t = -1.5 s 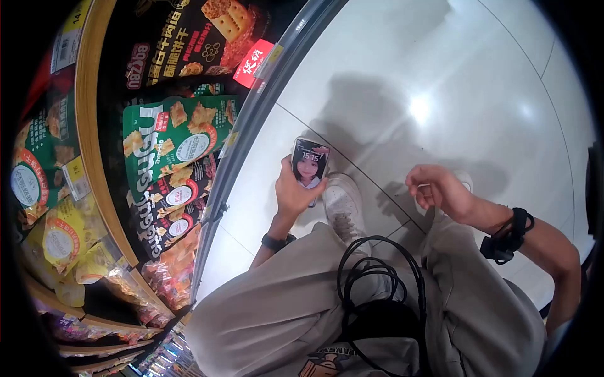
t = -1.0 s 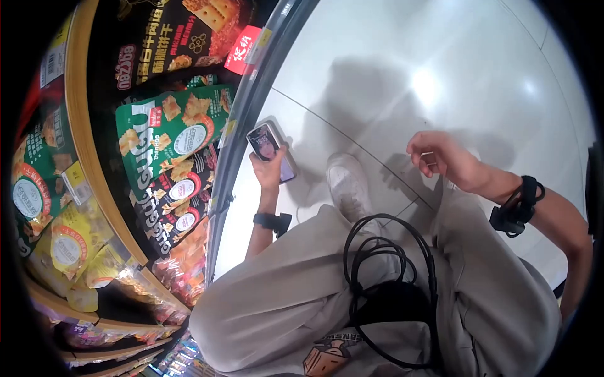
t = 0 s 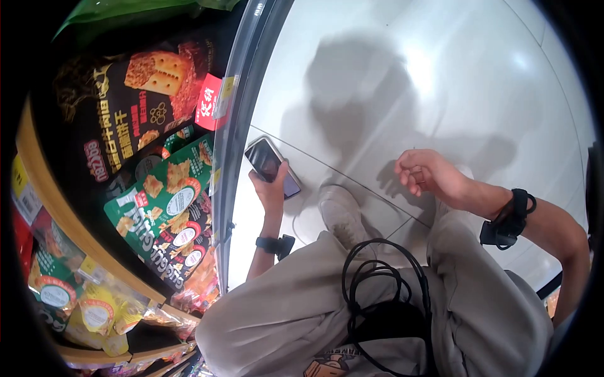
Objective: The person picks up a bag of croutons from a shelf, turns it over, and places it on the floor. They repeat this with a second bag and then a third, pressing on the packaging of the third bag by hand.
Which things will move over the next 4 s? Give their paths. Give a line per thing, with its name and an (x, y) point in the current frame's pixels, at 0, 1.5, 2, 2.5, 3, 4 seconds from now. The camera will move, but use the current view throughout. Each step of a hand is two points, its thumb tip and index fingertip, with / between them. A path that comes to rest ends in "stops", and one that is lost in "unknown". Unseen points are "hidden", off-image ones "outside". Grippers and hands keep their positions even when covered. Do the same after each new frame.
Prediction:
smartphone: (267, 163) (282, 179) stops
green bag of croutons: (142, 8) hidden (364, 74) (402, 143) (393, 137) (374, 96)
right hand: (405, 157)/(401, 170) (428, 183)/(422, 195) unknown

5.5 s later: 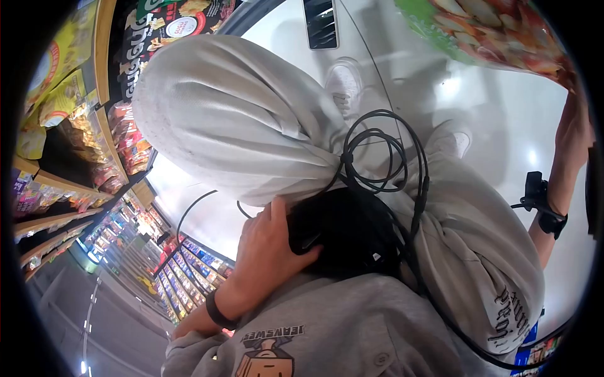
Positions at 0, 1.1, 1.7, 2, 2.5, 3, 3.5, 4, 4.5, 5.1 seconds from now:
green bag of croutons: (491, 31) (492, 50) (489, 73) (486, 85) (479, 65) (472, 49) (481, 14) outside outside (501, 10)
left hand: (317, 244)/(287, 211) (311, 249)/(282, 219) (299, 249)/(308, 205) (301, 264)/(311, 212) (318, 269)/(314, 209) (311, 256)/(299, 211) (280, 319)/(301, 242) outside outside outside

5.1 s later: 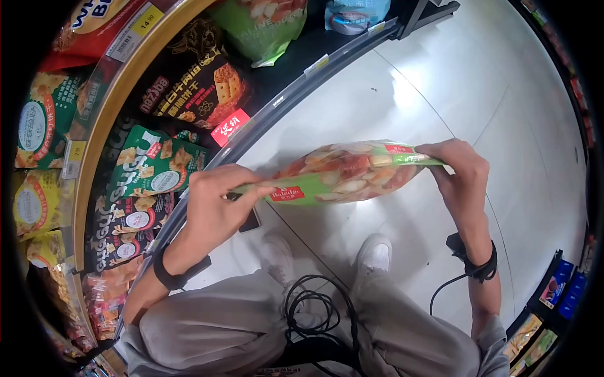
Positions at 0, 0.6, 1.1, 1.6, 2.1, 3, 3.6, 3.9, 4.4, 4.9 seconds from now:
green bag of croutons: (340, 174) (336, 166) (332, 174) (332, 178) (337, 175) (341, 160) (357, 159) (367, 154) (369, 152) (286, 147)
left hand: (268, 186)/(262, 180) (283, 167)/(276, 152) (290, 173)/(284, 159) (319, 172)/(318, 155) (316, 163)/(314, 150) (297, 144)/(291, 129) (345, 140)/(341, 122) (340, 141)/(335, 124) (386, 152)/(379, 133) (387, 153)/(375, 146)
right hand: (432, 159)/(425, 147) (422, 141)/(415, 133) (370, 169)/(367, 153) (355, 167)/(360, 160) (355, 158)/(360, 153) (387, 141)/(404, 132) (391, 142)/(401, 126) (432, 140)/(442, 105) (409, 142)/(404, 131) (398, 157)/(401, 143)

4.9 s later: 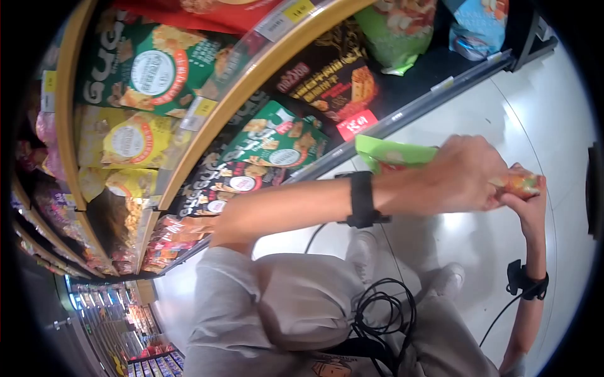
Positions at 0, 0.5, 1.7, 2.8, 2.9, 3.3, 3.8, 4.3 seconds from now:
green bag of croutons: (415, 158) (408, 157) (458, 179) (463, 164) (467, 165) (465, 161) (455, 179) (454, 177)
left hand: (498, 188)/(489, 180) (493, 192)/(480, 182) (388, 156)/(384, 142) (388, 126)/(387, 118) (388, 128)/(390, 117) (402, 136)/(405, 122) (389, 181)/(394, 154) (376, 173)/(380, 162)
right hand: (501, 195)/(506, 182) (499, 191)/(505, 185) (519, 185)/(514, 180) (518, 178)/(511, 174) (522, 176)/(514, 172) (527, 170)/(519, 165) (512, 194)/(515, 174) (510, 194)/(513, 173)

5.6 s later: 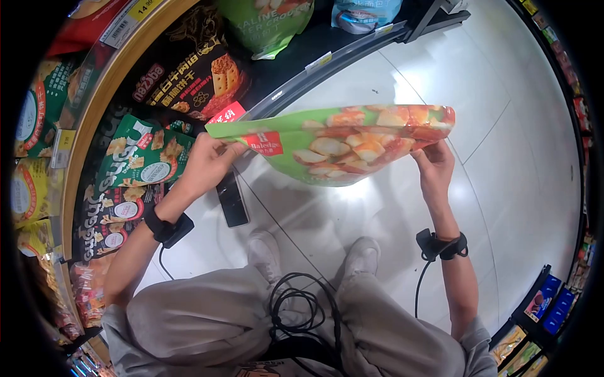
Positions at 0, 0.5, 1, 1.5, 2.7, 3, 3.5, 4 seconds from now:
green bag of croutons: (338, 145) (341, 153) (341, 146) (338, 152) (334, 154) (337, 155) (344, 142) (334, 172)
left hand: (244, 143)/(250, 133) (258, 161)/(262, 143) (249, 154)/(259, 133) (266, 166)/(268, 140) (280, 147)/(288, 124) (275, 153)/(284, 137) (283, 173)/(278, 176) (282, 191)/(279, 198)
right hand: (410, 144)/(415, 139) (393, 163)/(396, 153) (401, 153)/(404, 144) (397, 157)/(399, 149) (390, 169)/(386, 156) (390, 168)/(388, 160) (388, 182)/(391, 185) (379, 201)/(379, 203)

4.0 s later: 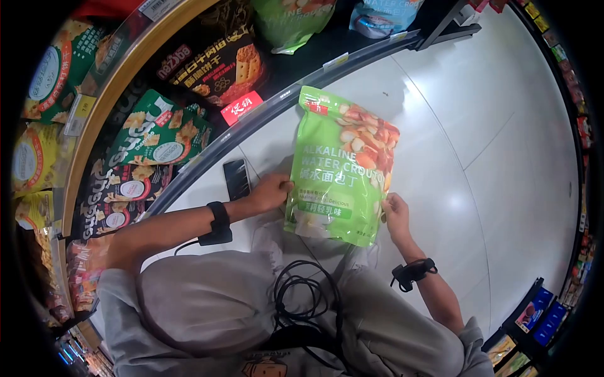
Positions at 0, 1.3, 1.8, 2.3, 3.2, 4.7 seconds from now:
left hand: (291, 182)/(287, 188) (310, 239)/(314, 233) (308, 237)/(315, 229) (313, 234)/(317, 226) (307, 222)/(310, 219) (291, 178)/(292, 177)
right hand: (383, 198)/(382, 201) (338, 245)/(338, 234) (338, 245)/(336, 235) (345, 244)/(342, 239) (349, 234)/(343, 224) (374, 205)/(374, 201)

